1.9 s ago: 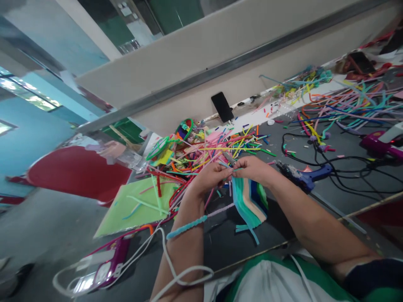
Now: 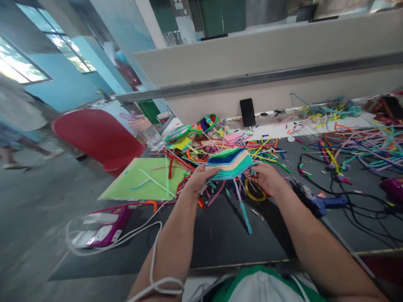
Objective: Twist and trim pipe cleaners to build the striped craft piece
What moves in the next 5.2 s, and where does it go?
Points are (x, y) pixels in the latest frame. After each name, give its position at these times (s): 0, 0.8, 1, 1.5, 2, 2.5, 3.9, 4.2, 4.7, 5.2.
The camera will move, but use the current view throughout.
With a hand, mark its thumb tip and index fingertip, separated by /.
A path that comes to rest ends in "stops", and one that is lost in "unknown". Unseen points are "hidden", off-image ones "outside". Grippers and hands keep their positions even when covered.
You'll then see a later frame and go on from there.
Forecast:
striped pipe cleaner umbrella craft: (230, 164) (231, 169) (231, 169) (229, 169) (231, 169) (232, 171) (241, 173) (248, 162) (248, 165) (236, 153)
left hand: (220, 169)/(220, 165) (214, 162)/(221, 165) (216, 163)/(223, 164) (213, 161)/(217, 168) (213, 160)/(221, 162) (222, 172)/(225, 164) (208, 158)/(226, 163) (225, 173)/(230, 169) (220, 165)/(229, 167) (217, 164)/(220, 163)
right hand: (252, 170)/(250, 165) (247, 169)/(247, 169) (247, 168)/(245, 165) (246, 170)/(244, 168) (252, 162)/(248, 165) (251, 164)/(250, 164) (258, 161)/(258, 164) (267, 155)/(266, 156) (267, 156)/(266, 157) (276, 152)/(261, 153)

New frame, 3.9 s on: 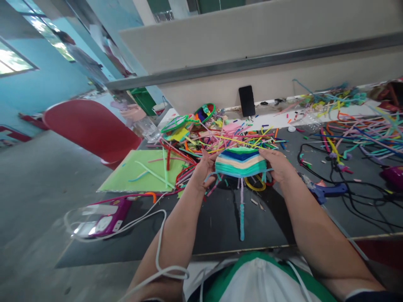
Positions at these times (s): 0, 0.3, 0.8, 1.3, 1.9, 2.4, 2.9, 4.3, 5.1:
striped pipe cleaner umbrella craft: (241, 164) (247, 152) (247, 155) (235, 143) (233, 124) (228, 126) (223, 135) (268, 171) (272, 179)
left hand: (206, 149)/(225, 154) (223, 164)/(229, 160) (219, 155)/(228, 157) (215, 154)/(218, 154) (209, 156)/(215, 143) (232, 147)/(233, 147) (227, 150)/(227, 154) (261, 181)/(260, 185) (262, 185)/(260, 192)
right hand: (258, 150)/(257, 154) (267, 144)/(266, 146) (267, 145)/(265, 146) (276, 141)/(260, 143) (236, 168)/(232, 162) (232, 173)/(228, 166) (247, 166)/(247, 155) (273, 158)/(266, 145) (272, 162)/(261, 152)

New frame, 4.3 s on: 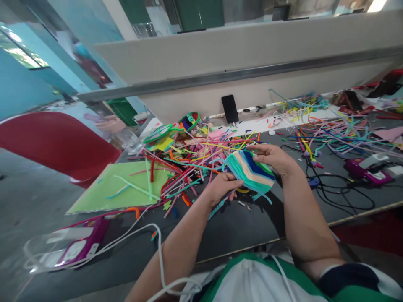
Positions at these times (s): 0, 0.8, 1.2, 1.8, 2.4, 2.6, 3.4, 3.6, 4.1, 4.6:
striped pipe cleaner umbrella craft: (250, 172) (254, 179) (256, 182) (224, 152) (227, 154) (224, 152) (206, 146) (206, 146) (209, 143) (205, 147)
left hand: (244, 182)/(244, 187) (246, 185)/(246, 193) (249, 188)/(246, 196) (225, 166)/(225, 171) (228, 167)/(228, 169) (225, 164)/(223, 167) (208, 157)/(210, 158) (211, 158)/(212, 158) (221, 167)/(221, 158) (209, 159)/(207, 161)
right hand: (253, 160)/(247, 149) (253, 164)/(242, 156) (251, 167)/(240, 157) (255, 143)/(242, 144) (248, 149)/(246, 152) (249, 147)/(243, 149) (223, 180)/(222, 179) (219, 185)/(218, 180) (219, 181)/(218, 176) (216, 183)/(215, 180)

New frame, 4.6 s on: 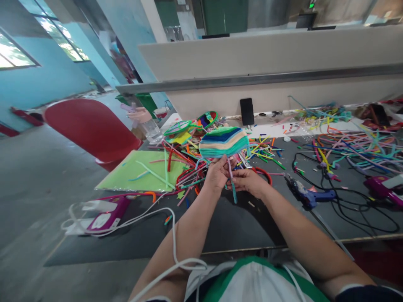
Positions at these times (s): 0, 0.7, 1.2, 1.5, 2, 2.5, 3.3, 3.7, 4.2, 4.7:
striped pipe cleaner umbrella craft: (224, 144) (215, 142) (219, 143) (221, 143) (240, 150) (242, 152) (239, 152) (239, 152) (226, 149) (224, 151)
left hand: (227, 156)/(224, 158) (220, 154)/(219, 155) (222, 154)/(219, 158) (226, 155)/(221, 159) (244, 161)/(240, 161) (244, 164)/(242, 165) (244, 164)/(242, 162) (244, 164)/(241, 161) (229, 160)/(230, 160) (229, 160)/(229, 159)
right hand: (231, 180)/(230, 177) (228, 186)/(227, 184) (230, 190)/(229, 187) (246, 170)/(244, 167) (258, 156)/(264, 146) (257, 160)/(262, 154) unknown

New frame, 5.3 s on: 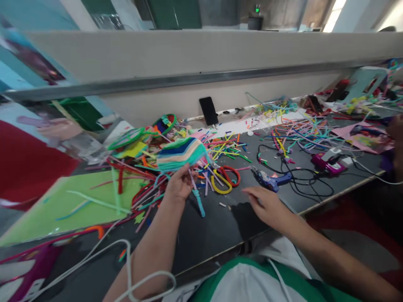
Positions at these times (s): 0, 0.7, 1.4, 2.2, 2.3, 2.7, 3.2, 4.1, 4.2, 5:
striped pipe cleaner umbrella craft: (181, 155) (172, 154) (155, 154) (168, 152) (168, 153) (167, 153) (164, 155) (175, 154) stops
left hand: (189, 166)/(188, 167) (180, 163)/(179, 165) (167, 161)/(167, 162) (177, 161)/(177, 162) (178, 161)/(177, 161) (178, 161)/(174, 159) (175, 162)/(173, 163) (185, 163)/(183, 166) stops
right hand: (253, 195)/(243, 191) (220, 174)/(221, 163) (226, 171)/(211, 178) (224, 170)/(214, 188) (224, 170)/(214, 188) (223, 171)/(208, 183) (222, 171)/(207, 184) (223, 170)/(211, 178) (223, 170)/(211, 179) (216, 172)/(213, 183)

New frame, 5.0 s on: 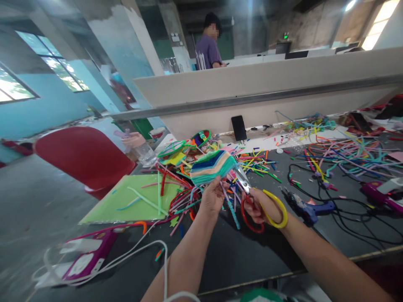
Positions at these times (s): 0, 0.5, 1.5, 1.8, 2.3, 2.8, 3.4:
striped pipe cleaner umbrella craft: (213, 169) (216, 168) (260, 181) (255, 178) (245, 194) (247, 179) (219, 177)
scissors with red and yellow handles: (254, 197) (257, 189) (281, 172) (278, 179) (275, 178) (280, 184) (267, 185)
left hand: (220, 177)/(218, 177) (221, 177)/(220, 178) (234, 189)/(244, 181) (242, 196)/(243, 175) (236, 186)/(237, 182) (234, 193)/(235, 184) (216, 176)/(215, 170)
right hand: (249, 190)/(245, 200) (254, 180)/(248, 189) (270, 177)/(269, 170) (264, 177)/(267, 172) (263, 179)/(265, 174) (268, 176)/(275, 171) (257, 189)/(255, 179)

